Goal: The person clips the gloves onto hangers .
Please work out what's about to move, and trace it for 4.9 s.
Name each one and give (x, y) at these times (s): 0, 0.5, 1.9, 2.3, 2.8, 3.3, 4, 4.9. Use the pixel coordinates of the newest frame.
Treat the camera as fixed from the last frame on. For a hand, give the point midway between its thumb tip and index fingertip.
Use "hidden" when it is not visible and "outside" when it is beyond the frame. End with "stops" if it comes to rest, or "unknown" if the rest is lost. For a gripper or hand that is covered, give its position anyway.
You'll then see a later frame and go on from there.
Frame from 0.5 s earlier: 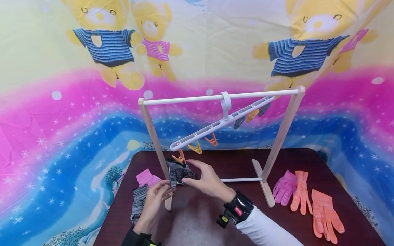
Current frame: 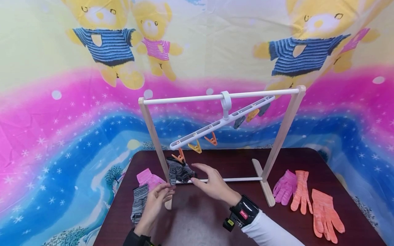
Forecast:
left hand: (171, 187) (175, 190) (191, 198) (195, 201) (200, 201) (203, 203) (211, 209) (224, 216)
right hand: (194, 173) (202, 177) (221, 185) (226, 185) (235, 182) (243, 183) (261, 183) (282, 183)

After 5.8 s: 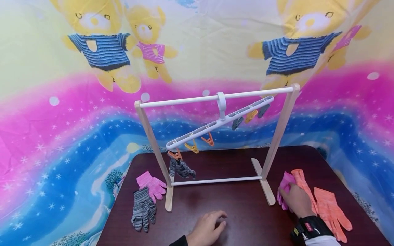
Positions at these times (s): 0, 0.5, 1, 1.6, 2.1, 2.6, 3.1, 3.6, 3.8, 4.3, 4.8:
pink knit glove: (285, 186) (285, 188) (287, 188) (289, 189) (289, 188) (288, 187) (286, 188) (284, 188) (283, 188) (278, 190) (272, 190)
left hand: (230, 221) (233, 225) (233, 225) (237, 222) (241, 222) (243, 218) (243, 215) (244, 213) (243, 210) (242, 201) (238, 196)
right hand: (288, 193) (289, 194) (292, 195) (294, 190) (295, 187) (295, 187) (293, 189) (289, 190) (288, 189) (282, 191) (277, 190)

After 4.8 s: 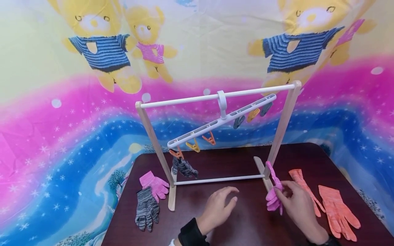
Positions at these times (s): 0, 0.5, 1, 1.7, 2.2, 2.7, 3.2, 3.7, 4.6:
pink knit glove: (275, 188) (268, 186) (264, 185) (257, 184) (253, 181) (246, 181) (240, 180) (235, 181) (228, 181)
left hand: (241, 195) (235, 187) (231, 182) (225, 177) (221, 172) (214, 168) (208, 162) (201, 155) (193, 142)
right hand: (280, 188) (271, 186) (267, 185) (261, 184) (256, 182) (250, 181) (243, 180) (238, 181) (231, 181)

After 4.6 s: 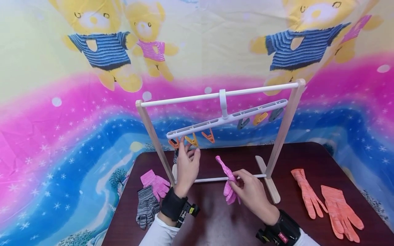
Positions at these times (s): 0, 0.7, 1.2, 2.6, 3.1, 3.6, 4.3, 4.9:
pink knit glove: (230, 180) (226, 179) (223, 179) (213, 168) (214, 166) (211, 164) (209, 161) (208, 161)
left hand: (193, 141) (196, 135) (196, 132) (198, 135) stops
right hand: (233, 181) (228, 179) (226, 179) (216, 169) (217, 167) (214, 166) stops

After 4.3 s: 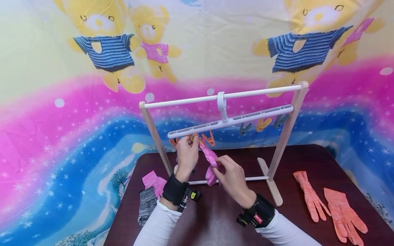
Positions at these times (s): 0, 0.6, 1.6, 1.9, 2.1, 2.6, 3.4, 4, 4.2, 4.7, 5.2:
pink knit glove: (211, 163) (211, 162) (211, 164) (211, 163) (212, 164) (212, 165) (199, 156) stops
left hand: (200, 138) (200, 137) (199, 136) (198, 135) (198, 135) (197, 137) (197, 145) (196, 152) (196, 155) (195, 161) (193, 168)
right hand: (214, 165) (214, 166) (213, 167) (213, 167) (214, 167) (214, 168) (216, 170) (220, 173) (222, 175) (224, 178) (226, 181)

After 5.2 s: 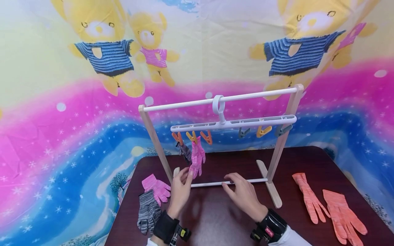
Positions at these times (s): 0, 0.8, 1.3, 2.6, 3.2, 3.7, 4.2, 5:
left hand: (192, 170) (193, 181) (195, 192) (191, 202) (185, 200) (180, 201) (171, 201) (153, 203)
right hand: (225, 183) (227, 186) (228, 191) (230, 200) (226, 199) (219, 199) (214, 202) (207, 209)

